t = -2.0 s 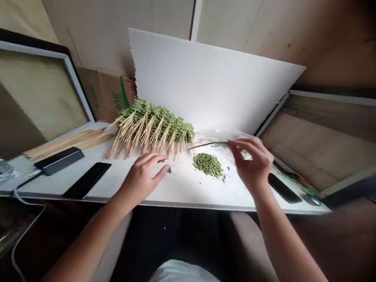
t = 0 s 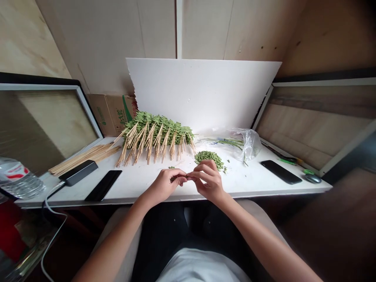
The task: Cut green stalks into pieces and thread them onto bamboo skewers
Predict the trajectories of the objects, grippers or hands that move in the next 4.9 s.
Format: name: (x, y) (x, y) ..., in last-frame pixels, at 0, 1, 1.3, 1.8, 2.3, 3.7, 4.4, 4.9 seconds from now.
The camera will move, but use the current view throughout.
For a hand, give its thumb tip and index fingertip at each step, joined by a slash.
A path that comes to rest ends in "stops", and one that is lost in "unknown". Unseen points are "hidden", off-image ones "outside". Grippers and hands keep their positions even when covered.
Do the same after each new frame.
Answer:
long green stalk: (183, 176) (172, 171) (164, 175) (172, 176) (183, 181) (183, 181) (181, 176) (184, 181)
left hand: (187, 178)/(188, 181) (172, 171)/(179, 170) (178, 172)/(179, 167) (181, 174)/(184, 177) (181, 181)/(184, 188) (191, 180)/(188, 187) (186, 174)/(185, 178) (190, 181)/(188, 187)
right hand: (191, 174)/(186, 177) (193, 173)/(193, 174) (186, 173)/(183, 172) (184, 177)/(184, 176) (185, 179)/(186, 184) (187, 175)/(187, 181) (190, 176)/(184, 177) (188, 175)/(189, 181)

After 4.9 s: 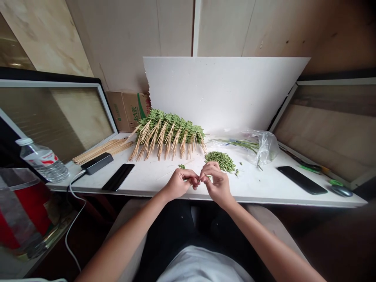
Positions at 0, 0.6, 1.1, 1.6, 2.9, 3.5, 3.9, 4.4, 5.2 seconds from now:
long green stalk: (195, 179) (184, 167) (188, 171) (191, 172) (187, 175) hidden hidden hidden (192, 174)
short green stalk piece: (201, 179) (209, 170) (206, 174) stops
left hand: (201, 180)/(199, 186) (190, 169)/(192, 167) (192, 172)/(191, 168) (194, 173)/(195, 173) (194, 174)/(194, 175) (173, 171)/(172, 171) (165, 166)/(167, 168) (166, 169)/(167, 171) (188, 173)/(195, 165)
right hand: (200, 174)/(200, 180) (207, 167)/(207, 168) (210, 162)/(206, 170) (198, 173)/(194, 172) (216, 163)/(216, 168) unknown

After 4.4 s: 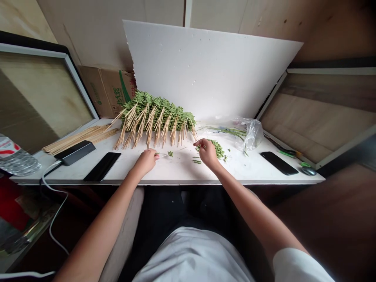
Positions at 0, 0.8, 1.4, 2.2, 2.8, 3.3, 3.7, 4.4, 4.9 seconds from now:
long green stalk: hidden (183, 161) (186, 163) (176, 162) (179, 160) (182, 161) (183, 162) (188, 168) (181, 161)
short green stalk piece: hidden hidden (191, 162) (202, 151) (198, 158) stops
left hand: (156, 156)/(158, 158) (179, 160)/(187, 152) (186, 163)/(189, 166) (180, 159)/(181, 166) (181, 161)/(185, 158) (187, 162)/(186, 158) (188, 162)/(187, 161) (189, 167)/(187, 176) (182, 155)/(181, 159)
right hand: (202, 149)/(195, 146) (186, 163)/(186, 156) (190, 161)/(188, 163) (200, 151)/(200, 153) (202, 151)/(199, 150) (190, 162)/(188, 159) (188, 164)/(187, 161) (194, 161)/(192, 165) (194, 159)/(193, 159)

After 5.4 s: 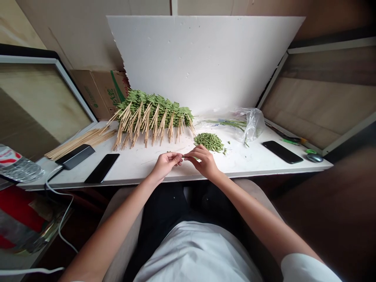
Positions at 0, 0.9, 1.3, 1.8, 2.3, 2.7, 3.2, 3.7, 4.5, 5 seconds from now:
long green stalk: (182, 157) (186, 168) (180, 163) (178, 159) hidden hidden hidden hidden hidden hidden
bamboo skewer with green pieces: (173, 152) (173, 152) (173, 152) (173, 152) (172, 152) (175, 152) (185, 144) (187, 146) stops
short green stalk piece: hidden hidden (195, 152) (195, 152) (194, 153) (201, 146) (204, 138) (204, 138) (206, 136) (207, 135)
left hand: (184, 155)/(183, 157) (190, 167)/(191, 172) (187, 161)/(185, 164) (180, 154)/(180, 157) (168, 157)/(167, 154) (161, 155)/(162, 157) (172, 152)/(171, 152) (174, 153)/(173, 154) stops
right hand: (186, 158)/(183, 157) (188, 155)/(189, 158) (208, 135)/(207, 136) (199, 136)/(198, 138) (191, 150)/(191, 150) (199, 142)/(199, 144) (209, 135)/(206, 137) (210, 134)/(207, 135) stops

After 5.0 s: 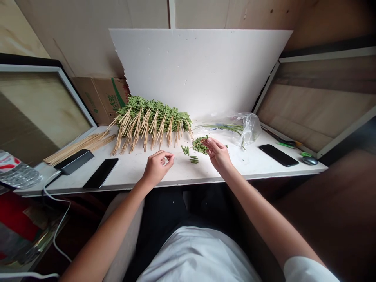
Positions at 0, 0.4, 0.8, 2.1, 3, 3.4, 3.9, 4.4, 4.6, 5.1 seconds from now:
bamboo skewer with green pieces: (186, 150) (186, 150) (186, 150) (188, 149) (182, 147) (182, 150) (180, 150) (179, 152) stops
short green stalk piece: (205, 139) (206, 140) (205, 141) (210, 138) (204, 136) (203, 140) (201, 144) (199, 147) stops
left hand: (173, 157)/(173, 159) (172, 157)/(173, 159) (172, 156)/(173, 158) (172, 158)/(174, 157) (170, 155)/(170, 155) (165, 157)/(171, 159) (165, 155)/(169, 158) (160, 163)/(169, 162) stops
right hand: (207, 139)/(207, 139) (207, 140)/(207, 139) (206, 141)/(205, 141) (209, 138)/(209, 139) (205, 141)/(204, 138) (203, 144)/(203, 141) (201, 145)/(200, 144) (198, 148)/(199, 146) stops

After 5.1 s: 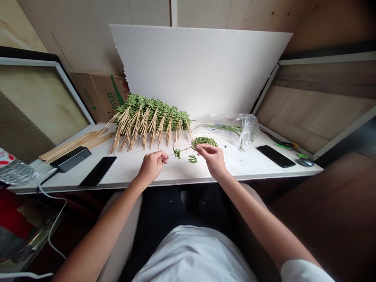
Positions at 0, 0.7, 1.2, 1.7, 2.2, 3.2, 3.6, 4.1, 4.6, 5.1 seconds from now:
short green stalk piece: (196, 147) (192, 151) (185, 155) (179, 149) (178, 149) (182, 149) (183, 151) stops
short green stalk piece: (192, 156) (192, 156) (192, 156) (192, 156) (192, 157) (201, 145) (199, 145) (200, 145) (200, 146) (197, 148)
left hand: (160, 159)/(167, 159) (163, 158)/(167, 160) (166, 160)/(171, 162) (164, 155)/(168, 157) (165, 155)/(167, 157) (166, 155)/(169, 157) (168, 156)/(171, 159) (168, 157)/(171, 160) (165, 158)/(170, 159) (163, 160)/(169, 160)
right hand: (196, 147)/(197, 146) (191, 152)/(192, 152) (185, 157)/(186, 159) (190, 152)/(190, 154) (193, 160)/(193, 161) (206, 141)/(202, 142) (205, 141)/(201, 141) (203, 142)/(202, 141) (201, 144)/(201, 143) (199, 145)/(199, 145)

